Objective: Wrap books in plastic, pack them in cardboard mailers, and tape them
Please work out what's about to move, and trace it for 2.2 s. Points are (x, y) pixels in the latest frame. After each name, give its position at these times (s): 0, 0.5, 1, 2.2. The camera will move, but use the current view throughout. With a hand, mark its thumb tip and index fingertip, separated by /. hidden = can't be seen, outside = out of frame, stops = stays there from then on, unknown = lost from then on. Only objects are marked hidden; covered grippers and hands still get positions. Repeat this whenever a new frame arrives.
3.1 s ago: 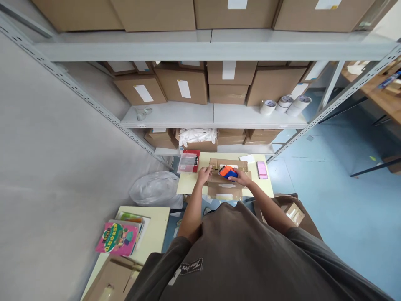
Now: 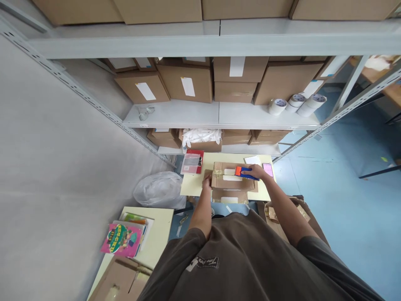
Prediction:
orange and blue tape dispenser: (243, 172) (244, 172) (244, 172) (269, 179)
right hand: (240, 172)/(249, 174) (239, 172)/(247, 174) (241, 171)/(248, 174) (262, 178)/(268, 177)

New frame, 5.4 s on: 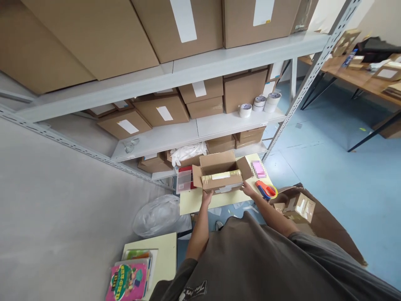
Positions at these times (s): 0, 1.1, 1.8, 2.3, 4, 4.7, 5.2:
brown cardboard mailer box: (221, 173) (222, 175) (223, 180) (224, 177) (226, 182) stops
red plastic-wrapped books: (185, 180) (185, 180) (185, 180) (185, 180) (167, 183) (175, 166) (224, 167)
left hand: (214, 189)/(207, 185) (210, 188)/(207, 184) (219, 194)/(214, 190) (218, 194)/(213, 187) (171, 189)/(170, 187) (180, 173)/(175, 168) (225, 179)/(222, 178)
right hand: (239, 187)/(237, 178) (237, 174)/(238, 168) (230, 173)/(232, 163) (229, 175)/(232, 163) unknown

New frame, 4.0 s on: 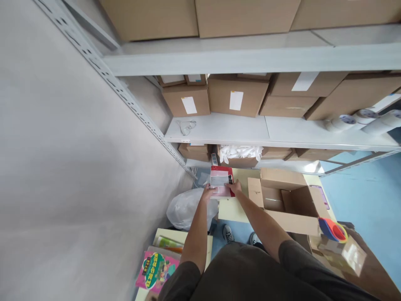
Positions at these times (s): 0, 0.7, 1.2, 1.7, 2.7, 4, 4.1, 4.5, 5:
brown cardboard mailer box: (285, 201) (285, 201) (285, 201) (282, 197) (282, 193) (274, 192) (275, 194) (271, 192) (270, 190)
orange and blue tape dispenser: (333, 230) (333, 230) (333, 230) (333, 230) (333, 230) (333, 230) (333, 230) (333, 230) (324, 218)
red plastic-wrapped books: (221, 181) (262, 173) (331, 197) (336, 215) (336, 215) hidden hidden hidden hidden
left hand: (219, 187)/(215, 183) (246, 177)/(236, 168) (299, 202)/(290, 197) (262, 198)/(255, 188) (265, 215)/(265, 196) unknown

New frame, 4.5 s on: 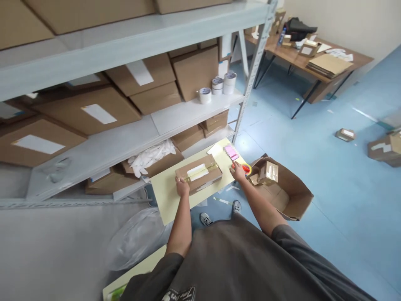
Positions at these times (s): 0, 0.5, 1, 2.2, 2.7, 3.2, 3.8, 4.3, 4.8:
orange and blue tape dispenser: (246, 170) (238, 169) (238, 170) (198, 172) (193, 166) (191, 166) (195, 166) (211, 162) (208, 165)
left hand: (180, 178)/(176, 177) (182, 177)/(174, 174) (182, 178)/(175, 175) (181, 176)/(185, 174) (181, 177)/(183, 174) (180, 173)/(183, 173) (179, 170)/(183, 170) (164, 175)/(168, 176) (175, 181)/(177, 185)
right hand: (230, 168)/(231, 161) (241, 177)/(240, 171) (239, 173)/(240, 171) (192, 181)/(195, 176) (191, 177)/(194, 172) (189, 178)/(190, 172) (192, 173)/(195, 168) (205, 167)/(213, 163) (202, 170)/(209, 165)

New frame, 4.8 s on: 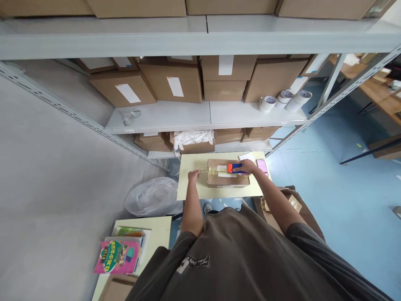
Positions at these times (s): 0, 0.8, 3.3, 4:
brown cardboard mailer box: (227, 174) (227, 174) (236, 170) (213, 174)
orange and blue tape dispenser: (235, 168) (233, 169) (274, 174) (209, 171)
left hand: (203, 167)/(202, 171) (211, 168)/(211, 170) (226, 163)/(224, 162) (197, 167)/(197, 166)
right hand: (232, 171)/(239, 169) (228, 172)/(235, 167) (270, 176)/(279, 178) (208, 173)/(216, 168)

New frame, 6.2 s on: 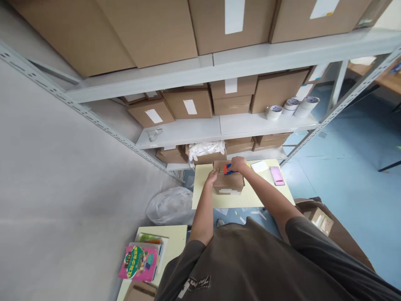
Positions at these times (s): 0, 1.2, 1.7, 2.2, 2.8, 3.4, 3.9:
brown cardboard mailer box: (228, 179) (233, 174) (235, 174) (230, 171) stops
orange and blue tape dispenser: (230, 169) (274, 191) stops
left hand: (220, 165)/(220, 168) (228, 166)/(226, 167) (229, 166)/(228, 168) (225, 177)/(223, 175) (223, 179)/(218, 174) (253, 167)/(250, 163) (255, 166)/(254, 166)
right hand: (226, 172)/(232, 164) (269, 192)/(271, 191) (247, 171)/(246, 170) unknown

